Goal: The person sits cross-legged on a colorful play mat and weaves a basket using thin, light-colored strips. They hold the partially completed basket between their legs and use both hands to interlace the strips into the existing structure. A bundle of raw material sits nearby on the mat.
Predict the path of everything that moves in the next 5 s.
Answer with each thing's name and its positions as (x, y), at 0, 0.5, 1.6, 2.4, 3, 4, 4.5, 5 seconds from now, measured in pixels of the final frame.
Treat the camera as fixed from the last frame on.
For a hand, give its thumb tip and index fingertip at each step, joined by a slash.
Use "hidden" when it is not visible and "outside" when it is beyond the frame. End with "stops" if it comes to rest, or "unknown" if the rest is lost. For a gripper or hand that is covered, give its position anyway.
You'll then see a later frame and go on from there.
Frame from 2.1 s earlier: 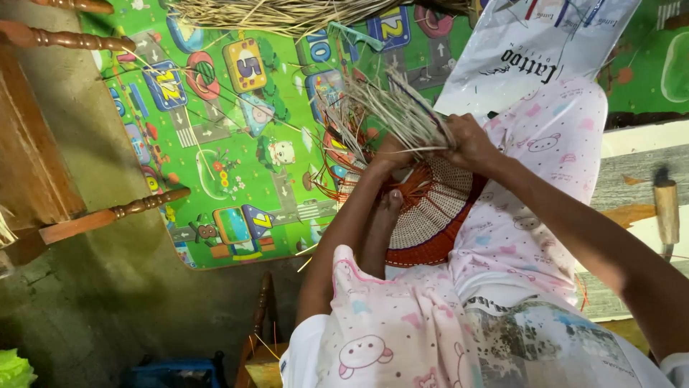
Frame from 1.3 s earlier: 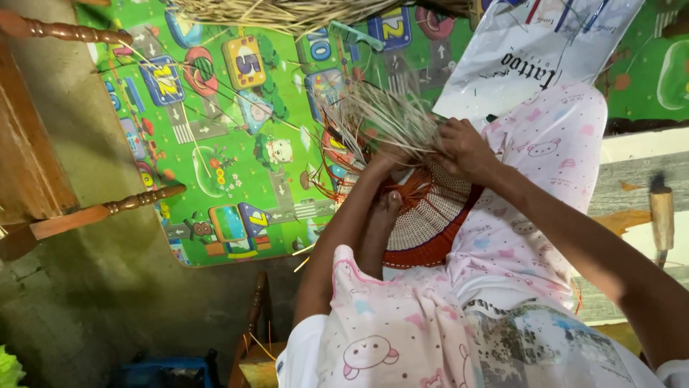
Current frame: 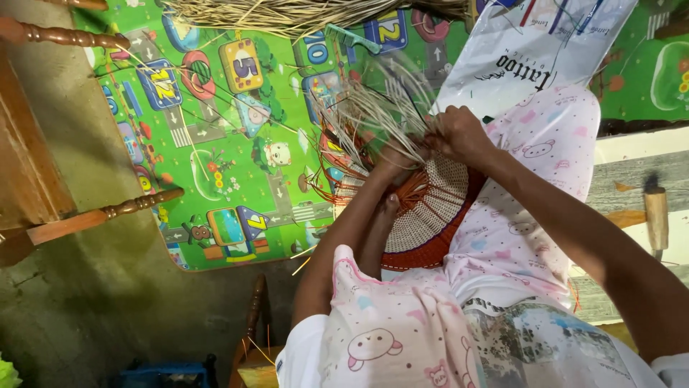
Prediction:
left hand: (436, 150)/(431, 145) (438, 142)/(438, 144) (433, 154)/(430, 145) (421, 138)/(419, 132) (432, 148)/(428, 136) (439, 145)/(432, 143) (436, 140)/(428, 141) (435, 139)/(429, 146)
right hand: (427, 140)/(441, 136) (414, 138)/(428, 133) (429, 143)/(439, 145) (436, 145)/(445, 133) (438, 140)/(442, 137) (444, 145)/(450, 139) (436, 142)/(440, 137) (438, 137)/(442, 133)

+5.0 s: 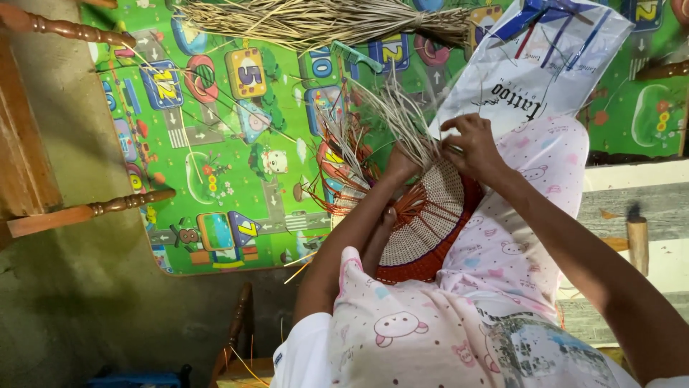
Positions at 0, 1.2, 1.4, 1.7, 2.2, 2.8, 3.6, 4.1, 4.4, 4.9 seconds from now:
left hand: (437, 153)/(430, 160) (424, 156)/(416, 159) (415, 139)/(414, 143) (383, 97)/(362, 86) (305, 63)/(268, 65) (443, 157)/(444, 146) (442, 146)/(432, 148) (453, 141)/(443, 148) (452, 143)/(453, 141) (444, 146)/(444, 146)
right hand: (439, 152)/(443, 148) (444, 149)/(444, 144) (422, 171)/(433, 159) (517, 147)/(508, 146) (594, 296)/(643, 286) (453, 153)/(445, 147) (445, 139)/(451, 137) (492, 105)/(470, 103) (574, 5)/(568, 13) (445, 157)/(444, 148)

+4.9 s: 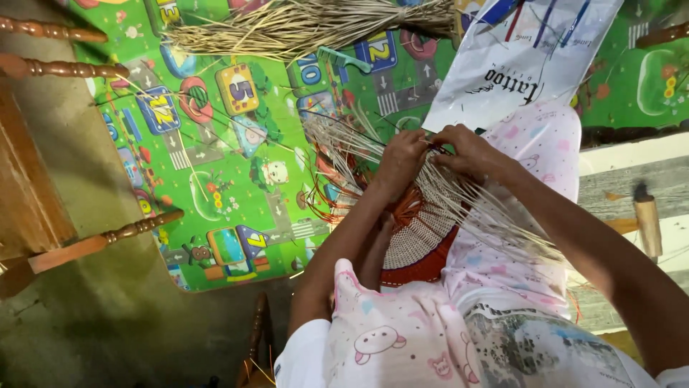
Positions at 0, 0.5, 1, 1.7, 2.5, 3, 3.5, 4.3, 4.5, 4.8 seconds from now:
partly woven red and cream basket with loose strips: (407, 218) (407, 216) (408, 215) (408, 210) (411, 219) (413, 218) (412, 220) (404, 225) (409, 228) (422, 230)
left hand: (428, 147)/(428, 147) (433, 141)/(433, 140) (433, 141)/(428, 143) (433, 132)/(433, 130) (435, 143)/(431, 143) (431, 136)/(427, 133) (429, 180)/(427, 179) (400, 192)/(398, 198) (415, 206)/(407, 204) (404, 265)/(404, 227)
right hand: (431, 158)/(429, 149) (452, 113)/(454, 108) (443, 141)/(431, 140) unknown

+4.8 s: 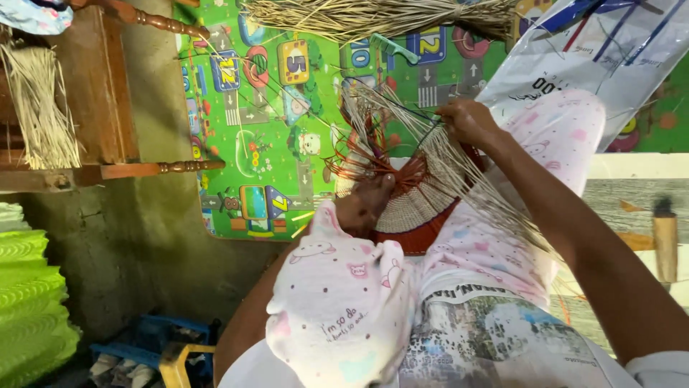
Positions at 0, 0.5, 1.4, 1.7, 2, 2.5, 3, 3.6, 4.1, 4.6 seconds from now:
partly woven red and cream basket with loose strips: (409, 192) (405, 187) (393, 171) (392, 173) (391, 174) (390, 176) (387, 175) (391, 178) (391, 176) (397, 179)
left hand: (381, 213)/(388, 179) (365, 197)/(363, 194) (384, 156)/(384, 170) (382, 155)/(382, 171) (381, 155)/(380, 170) (377, 158)/(379, 171) (379, 163)/(382, 174) (369, 169)/(370, 182) (348, 178)/(351, 191) (346, 189)/(344, 199)
right hand: (445, 120)/(439, 116) (461, 122)/(454, 120) (429, 110)/(418, 108) (430, 109)/(419, 105) (420, 112)/(408, 110) (409, 140)/(412, 143) (403, 136)/(403, 130) (420, 157)/(420, 147) (406, 157)/(407, 155) (399, 157)/(411, 159)

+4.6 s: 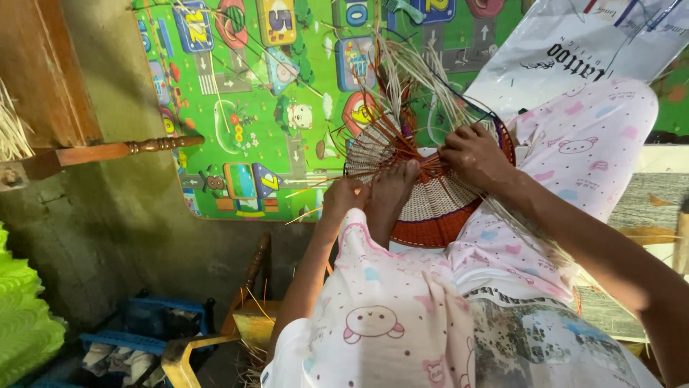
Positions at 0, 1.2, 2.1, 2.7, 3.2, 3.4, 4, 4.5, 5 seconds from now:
left hand: (368, 188)/(364, 198) (414, 130)/(418, 127) (411, 129)/(409, 130) stops
right hand: (435, 156)/(447, 157) (426, 119)/(412, 125) (416, 131)/(422, 131) (430, 115)/(425, 123) (427, 116)/(429, 123) (423, 125)/(433, 132) (414, 131)/(421, 131) (428, 122)/(427, 130) (429, 118)/(432, 127)

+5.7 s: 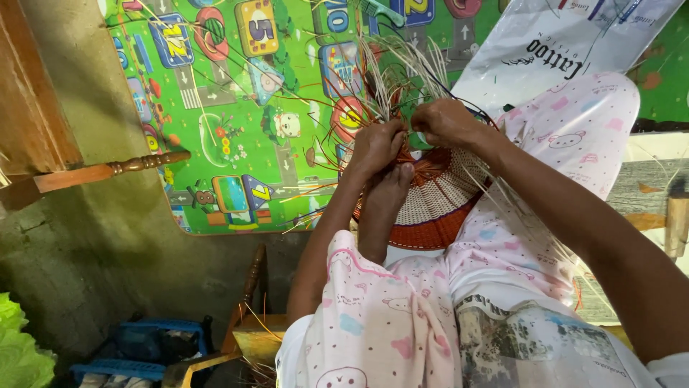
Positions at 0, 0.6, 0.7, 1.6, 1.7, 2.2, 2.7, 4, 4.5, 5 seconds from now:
left hand: (402, 133)/(403, 128) (407, 135)/(404, 130) (406, 135)/(405, 129) (406, 132)/(408, 129) (406, 132)/(409, 130) (403, 133)/(406, 129) (403, 133)/(406, 129) (414, 131)/(404, 134) (437, 154)/(444, 139) (446, 177)/(446, 185)
right hand: (419, 126)/(420, 129) (414, 129)/(415, 128) (415, 130)/(416, 128) (415, 128)/(416, 129) (415, 129)/(414, 128) (410, 125)/(409, 122) (410, 123)/(409, 121) (467, 165)/(461, 159) (448, 121)/(442, 115) (658, 117)/(662, 109)

